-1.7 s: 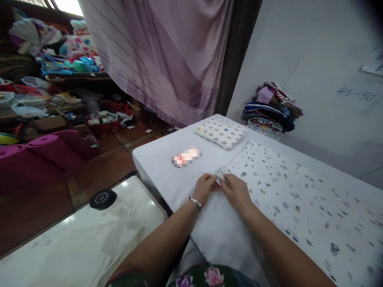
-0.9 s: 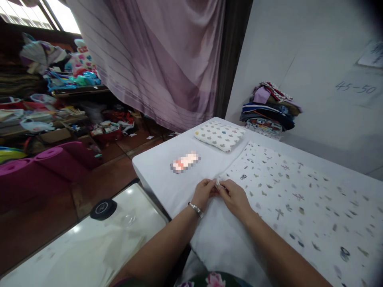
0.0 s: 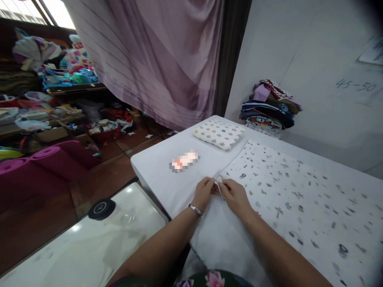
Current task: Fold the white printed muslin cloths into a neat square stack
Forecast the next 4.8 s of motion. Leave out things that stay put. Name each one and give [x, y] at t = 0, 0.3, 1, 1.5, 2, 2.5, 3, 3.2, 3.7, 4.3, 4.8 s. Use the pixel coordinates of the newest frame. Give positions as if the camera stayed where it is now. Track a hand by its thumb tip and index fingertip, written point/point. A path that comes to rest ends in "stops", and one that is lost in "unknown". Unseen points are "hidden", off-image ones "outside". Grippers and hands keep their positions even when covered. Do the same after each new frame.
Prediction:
white muslin cloth with tropical print: [297, 196] [297, 196] [306, 197] [314, 206] [319, 211] stops
right hand: [223, 183]/[220, 187] [220, 185]/[219, 188] [225, 204]/[219, 195] outside/[301, 273] [283, 250]/[273, 241] [268, 232]/[263, 233] [264, 236]/[261, 237] [263, 236]/[260, 235] [271, 235]/[265, 235] [274, 231]/[268, 230] [270, 234]/[262, 231]

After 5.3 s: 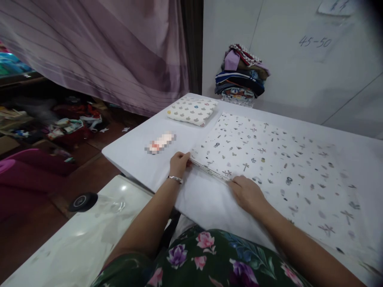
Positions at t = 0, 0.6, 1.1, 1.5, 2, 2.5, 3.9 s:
left hand: [190, 153]/[186, 158] [190, 153]/[186, 158] [190, 154]/[186, 159] [190, 154]/[186, 159] [189, 160]/[186, 159] [219, 186]/[219, 181] [216, 181]/[218, 182]

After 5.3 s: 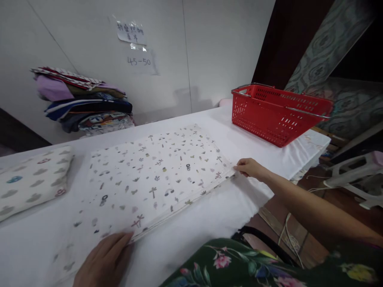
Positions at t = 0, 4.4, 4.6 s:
white muslin cloth with tropical print: [157, 171] [164, 174] [167, 179]
left hand: [129, 251]/[130, 236] [91, 158]/[90, 161] unknown
right hand: [233, 168]/[238, 170] [193, 127]/[194, 125] [194, 126]/[195, 125]

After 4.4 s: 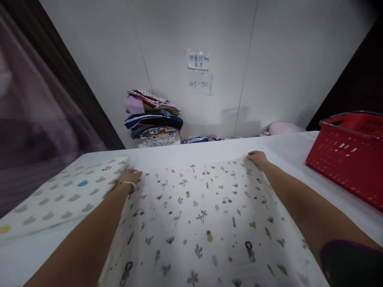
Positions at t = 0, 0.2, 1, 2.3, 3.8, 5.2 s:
white muslin cloth with tropical print: [202, 215] [202, 217] [203, 215] [215, 230] [216, 239] [206, 240]
right hand: [247, 157]/[247, 154] [248, 157]/[248, 154] [230, 168]/[230, 161] [302, 286]/[279, 255] outside outside

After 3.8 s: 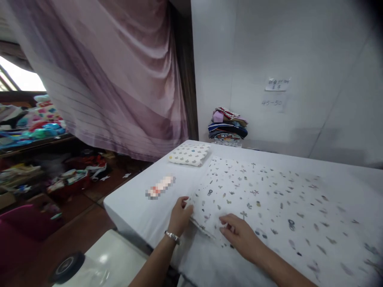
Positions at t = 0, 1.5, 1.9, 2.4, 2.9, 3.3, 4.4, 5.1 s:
white muslin cloth with tropical print: [262, 201] [255, 198] [254, 199] [255, 199] [258, 203] [244, 207] [272, 198] [302, 219]
left hand: [190, 206]/[188, 200] [188, 203]/[188, 196] [187, 206]/[184, 198] [196, 201]/[194, 200] [206, 198]/[205, 196] [198, 204]/[202, 201] [275, 223]/[282, 216] outside
right hand: [222, 228]/[217, 223] outside outside [269, 226]/[260, 226] [212, 174]/[212, 171] [209, 159]/[213, 162] [258, 144]/[257, 142] [324, 167]/[324, 168]

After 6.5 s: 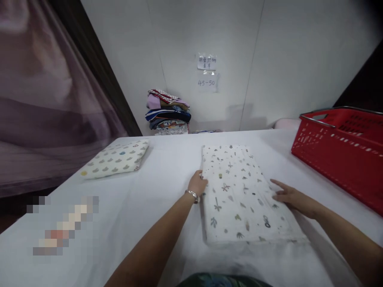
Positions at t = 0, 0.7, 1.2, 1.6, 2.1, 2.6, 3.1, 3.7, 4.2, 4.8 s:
white muslin cloth with tropical print: [238, 188] [234, 192] [178, 192] [180, 191] [180, 190] [169, 185] [201, 192] [201, 183] stops
left hand: [207, 181]/[203, 174] [209, 216]/[204, 195] unknown
right hand: [271, 195]/[271, 180] [273, 220]/[277, 200] [237, 193]/[234, 186] [216, 158]/[219, 154] [206, 150]/[212, 147] [242, 153]/[245, 146] [246, 156]/[248, 153] [245, 184]/[243, 178] [224, 214]/[221, 207] [223, 209]/[220, 209]

